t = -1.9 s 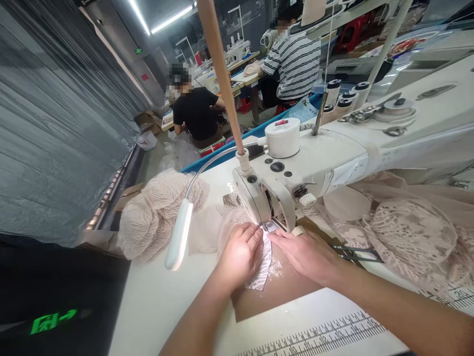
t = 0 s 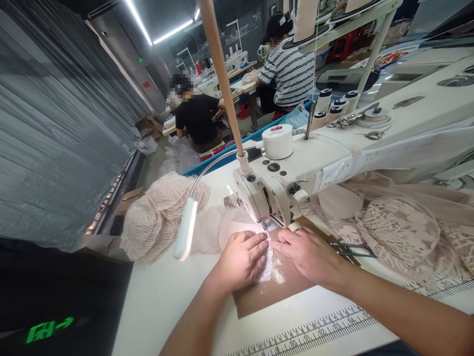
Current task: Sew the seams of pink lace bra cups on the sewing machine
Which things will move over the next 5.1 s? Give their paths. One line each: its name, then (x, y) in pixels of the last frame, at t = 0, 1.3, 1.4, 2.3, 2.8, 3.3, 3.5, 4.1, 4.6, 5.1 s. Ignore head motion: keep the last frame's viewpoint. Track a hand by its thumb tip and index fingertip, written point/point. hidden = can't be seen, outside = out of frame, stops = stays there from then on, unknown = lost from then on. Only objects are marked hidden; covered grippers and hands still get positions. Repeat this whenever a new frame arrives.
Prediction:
pink lace bra cup with pad: (248, 242) (248, 240) (248, 240) (249, 244) (249, 243) (243, 238) (241, 238) (237, 237) (254, 250) (255, 249)
left hand: (266, 258)/(272, 243) (265, 263)/(274, 259) (266, 264)/(275, 259) (258, 253)/(269, 238) (259, 250)/(268, 236) (262, 248)/(269, 237) (261, 246)/(266, 234) (259, 246)/(264, 231) (257, 253)/(258, 247) (269, 259)/(272, 250)
right hand: (293, 247)/(275, 248) (296, 257)/(285, 265) (295, 258)/(284, 265) (292, 262)/(286, 269) (293, 253)/(281, 259) (292, 242)/(272, 239) (290, 241)/(269, 236) (288, 240)/(271, 239) (291, 236)/(276, 238) (288, 248)/(278, 253)

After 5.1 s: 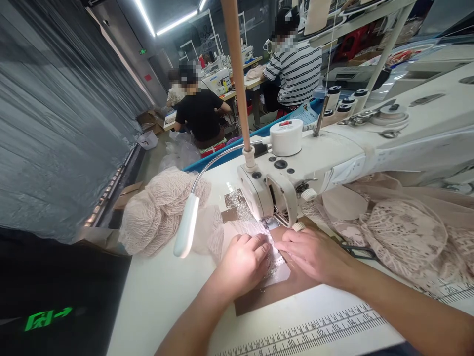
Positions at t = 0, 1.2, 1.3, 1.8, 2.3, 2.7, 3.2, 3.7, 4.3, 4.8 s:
pink lace bra cup with pad: (256, 247) (250, 242) (250, 242) (240, 233) (236, 227) (231, 225) (260, 274) (268, 290) (271, 306) (273, 313)
black thread snips: (357, 252) (357, 252) (357, 252) (357, 252) (357, 252) (357, 252) (326, 247) (332, 247) (281, 257) (276, 261)
left hand: (270, 258)/(273, 249) (270, 251)/(272, 241) (269, 250)/(271, 240) (263, 247)/(270, 237) (252, 238)/(263, 227) (256, 240)/(255, 224) (278, 318)/(291, 304) (257, 254)/(251, 238) (265, 270)/(269, 267) (268, 273)/(256, 282)
right hand: (289, 247)/(279, 252) (295, 255)/(285, 260) (295, 256)/(286, 262) (291, 250)/(278, 251) (283, 242)/(270, 241) (281, 242)/(266, 236) (345, 249)/(321, 246) (339, 246)/(325, 247) (274, 259)/(261, 251) (268, 263)/(264, 265)

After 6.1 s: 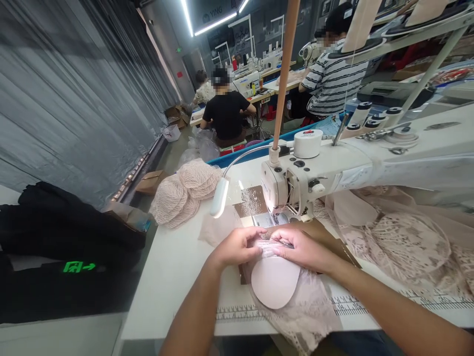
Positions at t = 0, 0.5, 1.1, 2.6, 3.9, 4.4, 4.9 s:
pink lace bra cup with pad: (285, 285) (289, 296) (293, 296) (328, 300) stops
pink lace bra cup with pad: (220, 226) (220, 226) (220, 226) (252, 268) (258, 283) (260, 282) (262, 286)
black thread snips: (284, 243) (291, 255) (291, 253) (277, 241) (275, 243) (276, 243) (273, 245)
left hand: (263, 250)/(267, 231) (268, 259)/(267, 256) (280, 260)/(269, 270) (256, 240)/(253, 241) (268, 249)/(265, 249) (268, 252)/(264, 255) (272, 257)/(262, 261)
right hand: (274, 246)/(280, 248) (280, 259)/(282, 262) (282, 256)/(278, 259) (268, 245)/(274, 247) (269, 245)/(266, 246) (271, 248)/(268, 249) (267, 248)/(265, 252)

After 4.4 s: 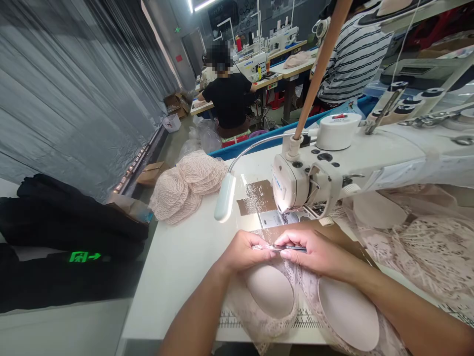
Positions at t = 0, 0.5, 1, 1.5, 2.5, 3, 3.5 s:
left hand: (278, 256)/(273, 258) (283, 263)/(270, 265) (270, 273)/(268, 258) (264, 252)/(261, 249) (277, 258)/(267, 256) (273, 254)/(274, 254) (277, 257)/(278, 259)
right hand: (281, 252)/(277, 252) (277, 253)/(274, 256) (275, 247)/(279, 252) (272, 246)/(274, 246) (271, 245)/(283, 257) (282, 243)/(277, 245) (276, 249)/(276, 254)

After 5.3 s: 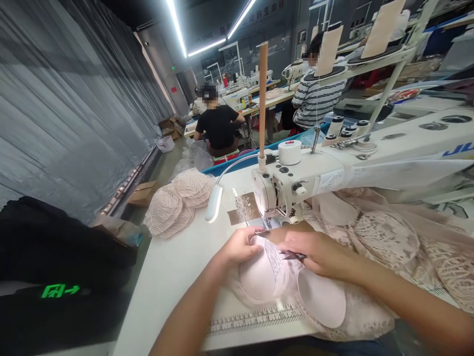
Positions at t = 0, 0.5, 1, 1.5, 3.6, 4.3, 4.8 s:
pink lace bra cup with pad: (326, 300) (326, 300) (326, 300) (326, 300) (258, 278) (190, 185) (197, 185)
pink lace bra cup with pad: (259, 272) (259, 258) (253, 240) (253, 240) (212, 266) (166, 212) (167, 208)
black thread snips: (293, 255) (283, 251) (280, 249) (279, 252) (261, 253) (196, 190) (316, 237)
left hand: (263, 247)/(266, 229) (269, 256)/(273, 241) (261, 242)/(271, 229) (264, 241)/(276, 234) (205, 262)/(201, 258) (169, 207)/(163, 196) (183, 230)/(182, 216)
right hand: (299, 253)/(289, 260) (290, 247)/(278, 247) (290, 247)/(276, 242) (292, 250)/(277, 246) (256, 255)/(254, 259) (197, 192)/(188, 190) (315, 237)/(308, 236)

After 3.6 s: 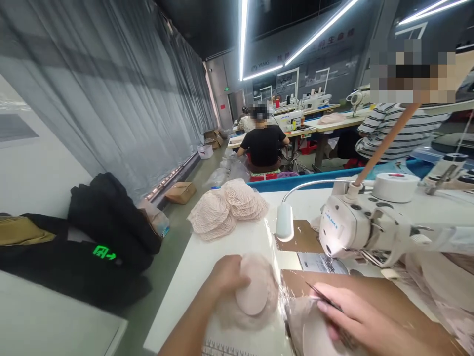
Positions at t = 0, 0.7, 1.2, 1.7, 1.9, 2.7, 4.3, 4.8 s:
pink lace bra cup with pad: (317, 331) (240, 195) stops
pink lace bra cup with pad: (252, 289) (212, 214) (211, 210) stops
black thread snips: (326, 300) (247, 201) (426, 313) outside outside outside hidden hidden
pile of pink lace fabric: (444, 287) (444, 287) (444, 287) outside outside outside outside outside
left hand: (246, 282)/(242, 275) (217, 210)/(213, 199) (229, 238)/(228, 223) outside/(404, 338) outside (454, 285)/(444, 280) unknown
right hand: (320, 299)/(312, 303) (249, 203)/(239, 199) (424, 311)/(408, 306) outside outside outside unknown

